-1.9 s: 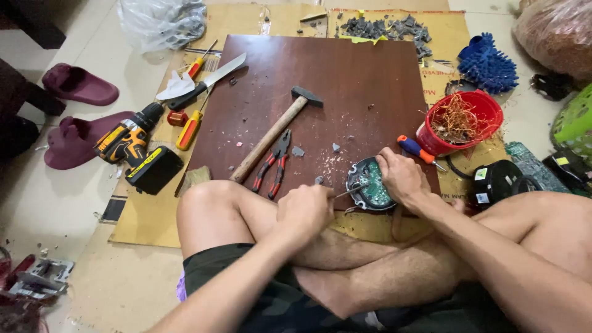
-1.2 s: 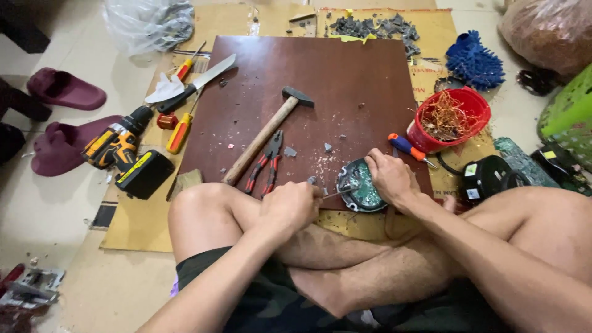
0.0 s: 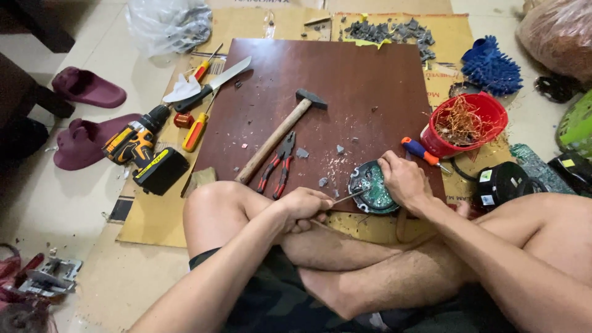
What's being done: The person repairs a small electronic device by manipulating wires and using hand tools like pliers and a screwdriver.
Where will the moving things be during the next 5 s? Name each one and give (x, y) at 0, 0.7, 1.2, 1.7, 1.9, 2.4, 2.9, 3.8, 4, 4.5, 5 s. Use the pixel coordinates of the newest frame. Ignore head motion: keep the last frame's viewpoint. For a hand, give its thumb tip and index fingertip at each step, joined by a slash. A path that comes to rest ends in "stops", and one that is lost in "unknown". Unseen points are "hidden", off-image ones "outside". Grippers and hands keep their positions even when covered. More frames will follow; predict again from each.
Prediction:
round black motor housing with green circuit board: (374, 187) (376, 178) (377, 178) (377, 188) (378, 187) (384, 187) (378, 186) (388, 183) stops
blue-handled flat screwdriver: (337, 202) (357, 205) (341, 188) (333, 186) (330, 185) (330, 185) (329, 184) (346, 199) (353, 192) (348, 190) (340, 188)
left hand: (327, 203)/(330, 200) (342, 212)/(351, 218) (332, 198)/(335, 199) (331, 179)/(329, 186) (324, 187)/(326, 193) (356, 190)/(353, 189) (318, 180)/(316, 188) (339, 207)/(342, 205) (337, 204)/(341, 197) (341, 196)/(328, 206) (335, 191)/(324, 200)
right hand: (377, 162)/(378, 164) (388, 155)/(388, 159) (386, 154)/(387, 159) (376, 161)/(378, 165) (377, 160)/(378, 164) (373, 160)/(374, 165) (370, 157)/(372, 160) (387, 156)/(387, 161) (391, 156)/(391, 159) (396, 157)/(396, 160) (396, 157)/(395, 160)

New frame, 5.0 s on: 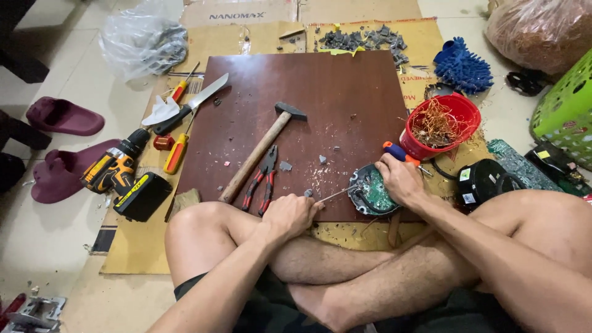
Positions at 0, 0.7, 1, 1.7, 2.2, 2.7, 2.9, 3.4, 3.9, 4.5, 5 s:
round black motor housing with green circuit board: (373, 191) (373, 191) (370, 192) (370, 191) (362, 194) (353, 199) (351, 199) (348, 198) (352, 199) (360, 199) (355, 205)
blue-handled flat screwdriver: (321, 201) (332, 201) (333, 198) (326, 189) (322, 201) hidden hidden hidden hidden (322, 215) (318, 213)
left hand: (316, 204)/(307, 213) (332, 206)/(316, 217) (325, 202)/(313, 216) (327, 200)/(334, 218) (303, 205)/(304, 215) (318, 201)/(317, 208) (300, 208)/(300, 220) (303, 220)/(304, 227) (318, 221)/(319, 226) (320, 228)/(328, 221) (312, 206)/(312, 212)
right hand: (375, 164)/(375, 167) (376, 164)/(376, 166) (374, 164)/(377, 168) (372, 164)/(374, 168) (367, 168)/(371, 174) (351, 171)/(357, 172) (345, 171)/(352, 171) (341, 170)/(346, 169) (347, 170)/(353, 170) (364, 172)/(367, 178) (356, 177)/(361, 179)

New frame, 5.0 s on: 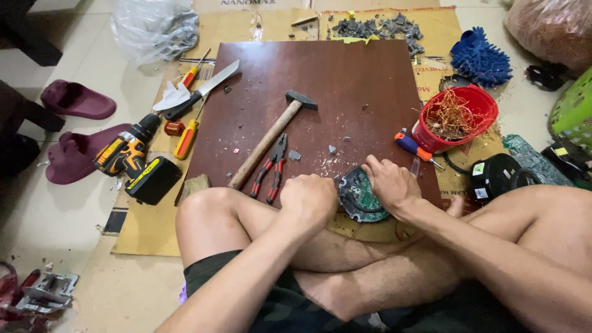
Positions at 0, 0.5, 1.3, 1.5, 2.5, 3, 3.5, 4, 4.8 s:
left hand: (321, 192)/(321, 198) (308, 202)/(314, 206) (315, 205)/(322, 206) (324, 187)/(330, 194) (331, 206)/(335, 208) (324, 203)/(330, 206) (322, 211)/(330, 207) (320, 206)/(326, 203) (336, 179)/(339, 179)
right hand: (366, 165)/(372, 168) (359, 164)/(365, 165) (368, 164)/(372, 166) (368, 166)/(373, 169) (378, 158)/(382, 171) (384, 160)/(386, 167) (380, 162)/(384, 167) stops

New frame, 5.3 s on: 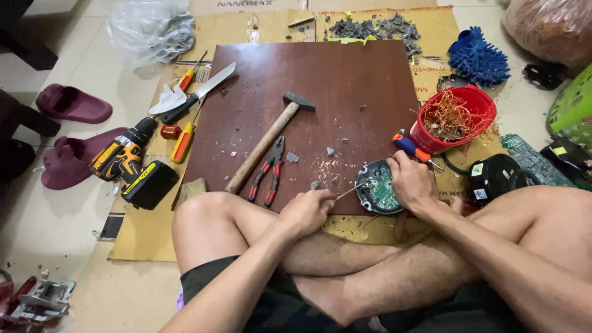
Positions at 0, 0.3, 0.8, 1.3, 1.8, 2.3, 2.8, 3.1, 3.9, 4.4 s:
round black motor housing with green circuit board: (379, 188) (382, 181) (382, 175) (386, 175) (385, 182) (385, 182) (385, 183) (386, 184) (373, 179) (377, 147)
blue-handled flat screwdriver: (337, 198) (338, 188) (308, 167) stops
red and black pliers: (270, 169) (270, 169) (282, 161) (288, 158) (336, 176) (346, 186) (341, 187) (352, 186) (365, 207) (372, 202)
left hand: (329, 203)/(336, 198) (331, 194)/(335, 192) (296, 165)/(283, 162) (285, 165)/(280, 165) (346, 168)/(343, 167) (346, 186)/(341, 184) (356, 178)/(349, 178) (353, 182)/(348, 179) (373, 181)/(380, 187) (384, 196)/(384, 205)
right hand: (389, 159)/(391, 163) (397, 158)/(397, 162) (396, 169)/(401, 170) (393, 176)/(413, 172) (394, 184)/(413, 180) (387, 186)/(410, 179) (383, 192)/(407, 177) (378, 195)/(404, 177) (381, 189)/(397, 178) (392, 143)/(395, 147)

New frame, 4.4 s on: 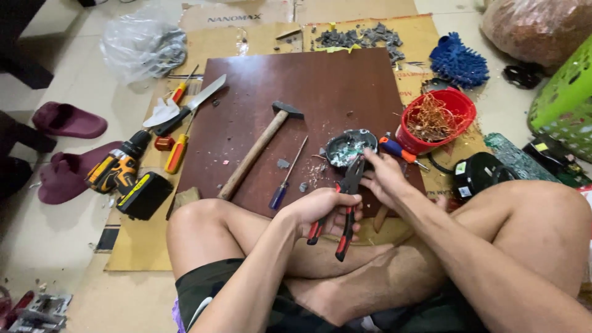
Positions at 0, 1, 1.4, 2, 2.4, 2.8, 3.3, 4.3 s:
red and black pliers: (340, 203) (324, 191) (321, 197) (317, 196) (321, 195) (322, 197) (321, 199) (343, 187)
left hand: (356, 197)/(357, 206) (318, 198)/(318, 191) (315, 197)/(315, 194) (314, 196)/(317, 179) (320, 197)/(324, 180) (321, 200)/(324, 182) (320, 200)/(321, 191) (346, 196)/(344, 196)
right hand: (365, 146)/(369, 150) (370, 181)/(365, 178) (367, 189)/(361, 189) (358, 194)/(353, 200) (355, 194)/(352, 200) (353, 195)/(350, 200) (353, 188)/(348, 201) (327, 231)/(315, 236)

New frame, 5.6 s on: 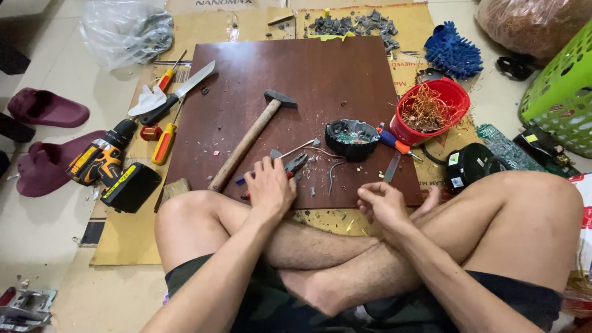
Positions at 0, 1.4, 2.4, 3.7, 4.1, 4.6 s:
small piece of wire: (362, 190) (329, 204) (331, 207) (331, 208) (331, 210) (336, 211)
left hand: (291, 182)/(279, 169) (328, 212)/(330, 203) (329, 210)/(327, 203) (326, 214)/(328, 208) (325, 212)/(325, 205) (330, 220)/(331, 213)
right hand: (361, 191)/(364, 189) (331, 207)/(333, 197) (331, 211)/(334, 208) (335, 208)/(335, 211) (337, 209)/(337, 212) (342, 201)/(348, 204)

